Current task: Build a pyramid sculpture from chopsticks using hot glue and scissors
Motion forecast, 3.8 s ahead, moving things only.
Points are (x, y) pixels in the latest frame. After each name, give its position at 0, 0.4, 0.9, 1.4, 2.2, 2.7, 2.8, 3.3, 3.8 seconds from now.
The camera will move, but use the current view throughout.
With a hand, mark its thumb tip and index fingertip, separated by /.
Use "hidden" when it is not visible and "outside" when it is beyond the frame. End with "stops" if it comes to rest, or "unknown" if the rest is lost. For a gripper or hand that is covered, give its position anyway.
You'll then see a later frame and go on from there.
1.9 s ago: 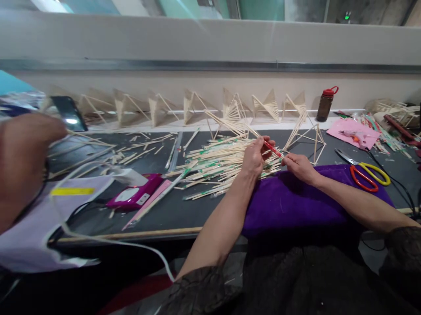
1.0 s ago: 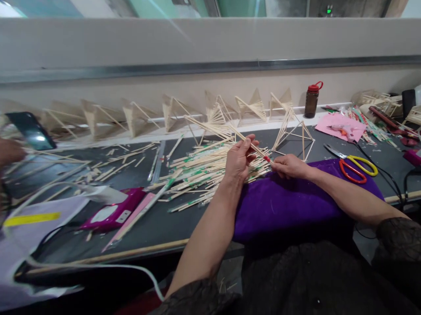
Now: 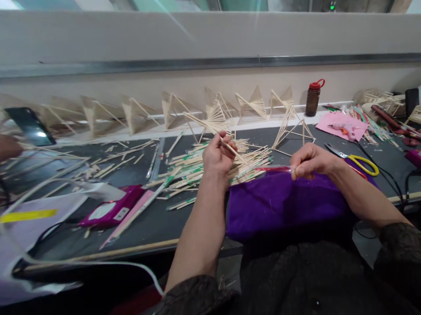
red and clear plastic chopstick wrapper: (273, 169) (268, 139) (298, 191) (274, 179) (276, 146) (275, 148) (276, 149) (281, 153) (282, 151)
single wooden chopstick: (223, 143) (225, 148) (265, 157) (265, 157) (263, 154) (263, 155) (263, 155) (266, 160) (266, 156)
single wooden chopstick: (224, 142) (226, 147) (266, 158) (268, 158) (265, 154) (266, 155) (266, 155) (269, 160) (268, 155)
left hand: (219, 132)/(223, 134) (223, 121)/(224, 128) (284, 159)/(280, 154) (285, 159)/(282, 157) (281, 152)/(277, 151) (284, 150)/(278, 152) (283, 150)/(278, 153) (285, 154)/(279, 158) (285, 153)/(282, 155)
right hand: (294, 175)/(292, 178) (299, 155)/(303, 159) (277, 158)/(283, 164) (283, 147)/(288, 153) (275, 157)/(268, 143) (282, 152)/(275, 147) (282, 151)/(278, 149) (285, 151)/(285, 153) (283, 151)/(283, 153)

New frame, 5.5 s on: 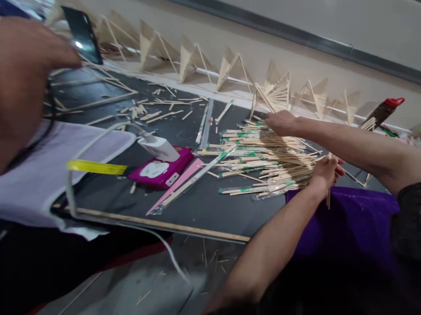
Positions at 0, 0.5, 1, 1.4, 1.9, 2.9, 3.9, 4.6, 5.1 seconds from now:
single wooden chopstick: (328, 179) (327, 177) (323, 158) (332, 161) (347, 158) (348, 162) (366, 176) (385, 175) (387, 155)
single wooden chopstick: (330, 179) (329, 177) (325, 158) (334, 161) (348, 159) (350, 162) (368, 178) (387, 177) (390, 156)
pair of wooden chopsticks: hidden hidden (335, 112) (387, 160) (362, 179) (368, 178) (400, 189) (379, 205) (379, 205)
left hand: (337, 158)/(341, 164) (335, 157)/(340, 164) (333, 145)/(338, 151) (346, 152)/(350, 159) (362, 142)/(366, 151) (363, 151)/(362, 155) (375, 183)/(372, 186) (403, 176)/(395, 178) (395, 160)/(393, 162)

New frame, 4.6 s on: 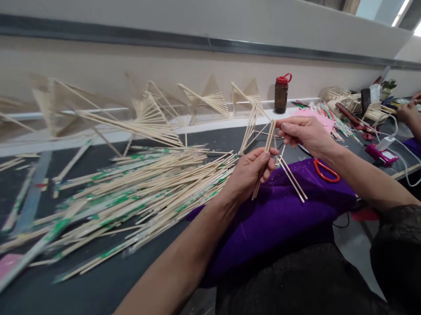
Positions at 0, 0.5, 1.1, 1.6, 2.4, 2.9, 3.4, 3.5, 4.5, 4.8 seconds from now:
single wooden chopstick: (263, 157) (259, 137) (263, 112) (256, 124) stops
single wooden chopstick: (266, 158) (261, 138) (261, 111) (253, 124) stops
left hand: (275, 152)/(278, 154) (267, 139)/(275, 140) (251, 144)/(260, 147) (243, 154)/(249, 151) (243, 150)/(249, 147) stops
right hand: (280, 127)/(275, 128) (263, 107)/(261, 114) (268, 77)/(269, 80) (266, 94)/(264, 95) (263, 98)/(262, 100) (260, 97)/(264, 102) (261, 98)/(264, 103) (261, 99)/(264, 103) (259, 96)/(265, 101) (259, 93)/(267, 100)

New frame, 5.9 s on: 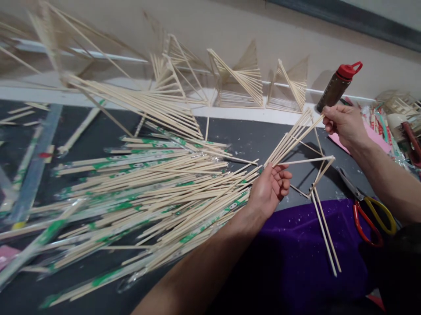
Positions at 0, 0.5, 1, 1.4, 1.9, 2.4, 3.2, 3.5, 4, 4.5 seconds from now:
single wooden chopstick: (296, 137) (299, 139) (367, 134) (335, 151) (335, 150) (333, 146) (333, 146) (331, 147) (331, 148) (327, 147)
right hand: (320, 106)/(326, 116) (324, 108)/(325, 114) (361, 83)/(361, 94) (309, 117)/(315, 122) (311, 114)/(318, 123) (312, 112)/(317, 120) (311, 113)/(316, 121) (311, 114)/(315, 123) (311, 113)/(316, 123) (309, 111)/(313, 123)

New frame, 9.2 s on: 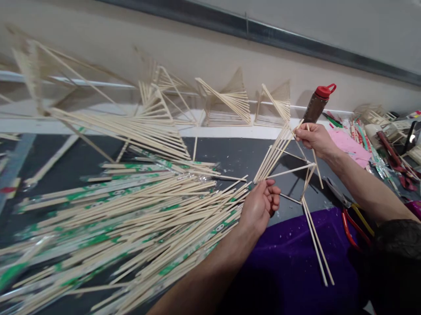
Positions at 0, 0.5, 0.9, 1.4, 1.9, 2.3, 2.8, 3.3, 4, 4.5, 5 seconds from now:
single wooden chopstick: (284, 151) (284, 150) (284, 150) (297, 140) (318, 207) (355, 254) (286, 237) (279, 229) (276, 230) (277, 233) (287, 229)
single wooden chopstick: (315, 157) (315, 158) (315, 158) (333, 149) (370, 211) (381, 261) (303, 234) (354, 210) (325, 226) stops
scissors with red and yellow handles: (351, 215) (351, 215) (351, 215) (351, 215) (351, 215) (351, 215) (351, 215) (351, 215) (347, 209) (352, 206) (376, 216)
left hand: (266, 181)/(272, 183) (266, 182)/(272, 183) (265, 182)/(273, 184) (286, 192)/(285, 199) (342, 209)/(314, 183) (378, 255)/(346, 239) (309, 209)/(290, 215) (295, 209)/(278, 214) (292, 210)/(277, 210) (290, 212)/(280, 215) (300, 233)/(287, 221)
right hand: (291, 131)/(298, 136) (290, 131)/(298, 136) (291, 132)/(299, 137) (314, 113)/(320, 121) (339, 177)/(343, 180) (378, 275)/(355, 234) (329, 179)/(320, 188) (405, 201)/(384, 191) (355, 223)/(353, 212) (361, 224)/(355, 197) (379, 250)/(369, 205)

